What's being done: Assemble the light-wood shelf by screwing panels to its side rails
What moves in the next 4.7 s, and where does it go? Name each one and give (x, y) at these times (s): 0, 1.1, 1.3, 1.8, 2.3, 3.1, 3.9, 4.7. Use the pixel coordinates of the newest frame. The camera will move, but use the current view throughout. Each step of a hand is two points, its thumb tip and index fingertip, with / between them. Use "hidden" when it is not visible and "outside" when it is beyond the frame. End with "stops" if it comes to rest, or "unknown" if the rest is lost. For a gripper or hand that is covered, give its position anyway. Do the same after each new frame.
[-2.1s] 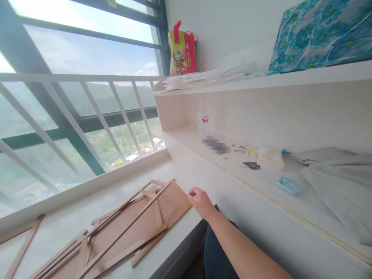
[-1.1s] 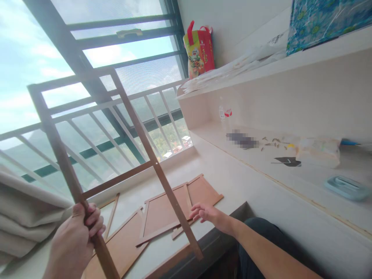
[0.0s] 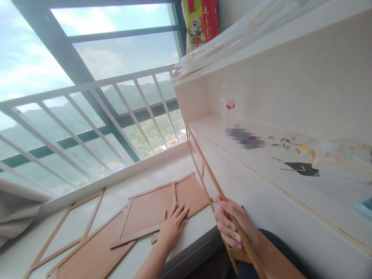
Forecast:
open wooden side frame: (212, 190) (203, 204) (200, 206) (195, 199) (196, 193) (200, 180) (195, 184) (196, 183)
wooden shelf panel with rails: (186, 200) (146, 220) (148, 233) (146, 250) (128, 244) (160, 220) (151, 219) (146, 221)
wooden shelf panel with rails: (146, 214) (106, 229) (109, 229) (115, 208) stops
tan wooden shelf panel: (96, 252) outside (71, 253) stops
left hand: (185, 220)/(189, 208) (151, 247)/(150, 231) (160, 255)/(160, 238) (147, 273)/(167, 249) (134, 244)/(148, 234) (162, 215)/(167, 216) (191, 210)/(189, 208) (189, 209)/(204, 200)
right hand: (221, 202)/(217, 203) (201, 205)/(201, 207) (197, 206)/(195, 208) (190, 192)/(189, 197) (190, 191)/(188, 195) (199, 178)/(196, 183) (192, 177)/(190, 183) (191, 174)/(190, 181)

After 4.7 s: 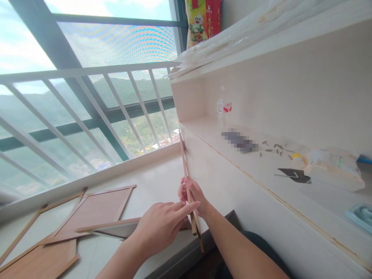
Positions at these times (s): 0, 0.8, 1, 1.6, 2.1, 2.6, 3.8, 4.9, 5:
open wooden side frame: (189, 186) (189, 196) (186, 194) (182, 193) (182, 192) (184, 193) (191, 188) (182, 196) (182, 196)
wooden shelf panel with rails: (131, 229) (123, 237) (120, 237) (119, 240) (119, 240) (123, 239) (141, 234) (118, 246) (118, 246)
small metal screw: hidden hidden hidden hidden (241, 147) (199, 235) (199, 216) (185, 223) (185, 223)
left hand: (180, 216)/(196, 205) (181, 213)/(199, 200) (180, 213)/(198, 200) (183, 217)/(198, 201) (184, 219)/(198, 201) (182, 217)/(199, 202) (178, 221)/(197, 201) (171, 226)/(185, 205) (171, 226)/(186, 205)
right hand: (185, 177)/(182, 184) (223, 191)/(224, 195) (245, 172)/(243, 173) (253, 152)/(261, 147) (240, 153)/(241, 152) (210, 217)/(210, 217) (202, 216)/(199, 215) (187, 224)/(186, 223) (187, 224)/(187, 224)

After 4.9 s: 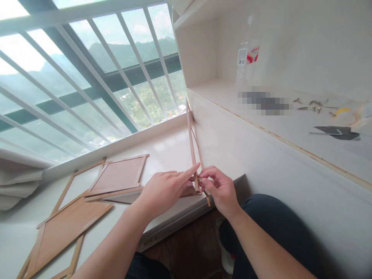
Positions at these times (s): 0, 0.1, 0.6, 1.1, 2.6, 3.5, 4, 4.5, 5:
left hand: (186, 182)/(198, 165) (186, 182)/(198, 166) (188, 181)/(200, 169) (190, 184)/(200, 170) (202, 194)/(199, 165) (200, 195)/(194, 163) (201, 197)/(196, 166) (201, 197)/(197, 167) (188, 181)/(195, 167)

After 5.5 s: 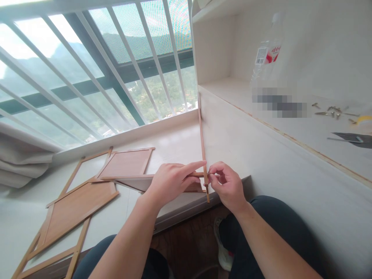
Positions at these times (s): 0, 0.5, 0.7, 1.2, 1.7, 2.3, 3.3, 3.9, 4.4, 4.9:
wooden shelf panel with rails: (150, 183) (149, 183) (149, 182) (148, 183) (148, 183) (145, 184) (139, 184) (139, 186) (142, 187) (142, 185)
metal hex key: (345, 139) (345, 139) (345, 139) (345, 139) (345, 139) (345, 139) hidden (348, 157) (235, 163) (226, 177)
left hand: (198, 176)/(203, 165) (199, 176)/(205, 165) (199, 176)/(205, 164) (206, 178)/(206, 159) (211, 183)/(207, 155) (211, 183)/(207, 154) (208, 179)/(204, 153) (208, 181)/(204, 153) (211, 186)/(206, 155) (212, 185)/(206, 155)
right hand: (209, 175)/(211, 176) (211, 175)/(211, 175) (210, 175)/(211, 176) (209, 176)/(209, 176) (209, 176)/(209, 176) (208, 180)/(208, 171) (333, 148)/(323, 144) (335, 152)/(327, 161) (232, 159)/(228, 163) (219, 171)/(220, 169)

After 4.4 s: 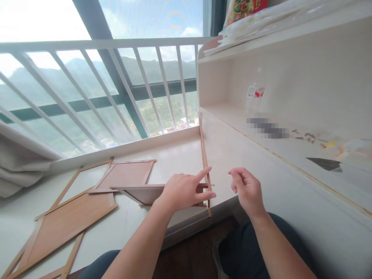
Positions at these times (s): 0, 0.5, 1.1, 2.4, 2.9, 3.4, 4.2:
metal hex key: (235, 174) (228, 188) (230, 187) (224, 184) stops
right hand: (233, 171)/(229, 175) (222, 182)/(222, 181) (224, 180)/(221, 183) (222, 184)/(223, 185) (224, 184)/(224, 184) (220, 182)/(222, 189) (227, 181)/(216, 187)

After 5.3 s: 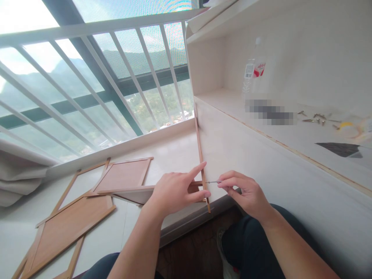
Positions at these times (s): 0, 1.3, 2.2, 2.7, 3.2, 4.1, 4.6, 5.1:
right hand: (225, 187)/(218, 189) (227, 184)/(219, 179) (227, 183)/(219, 181) (227, 183)/(219, 182) (223, 181)/(217, 180) (224, 180)/(220, 192) (222, 181)/(216, 185) (222, 181)/(216, 183)

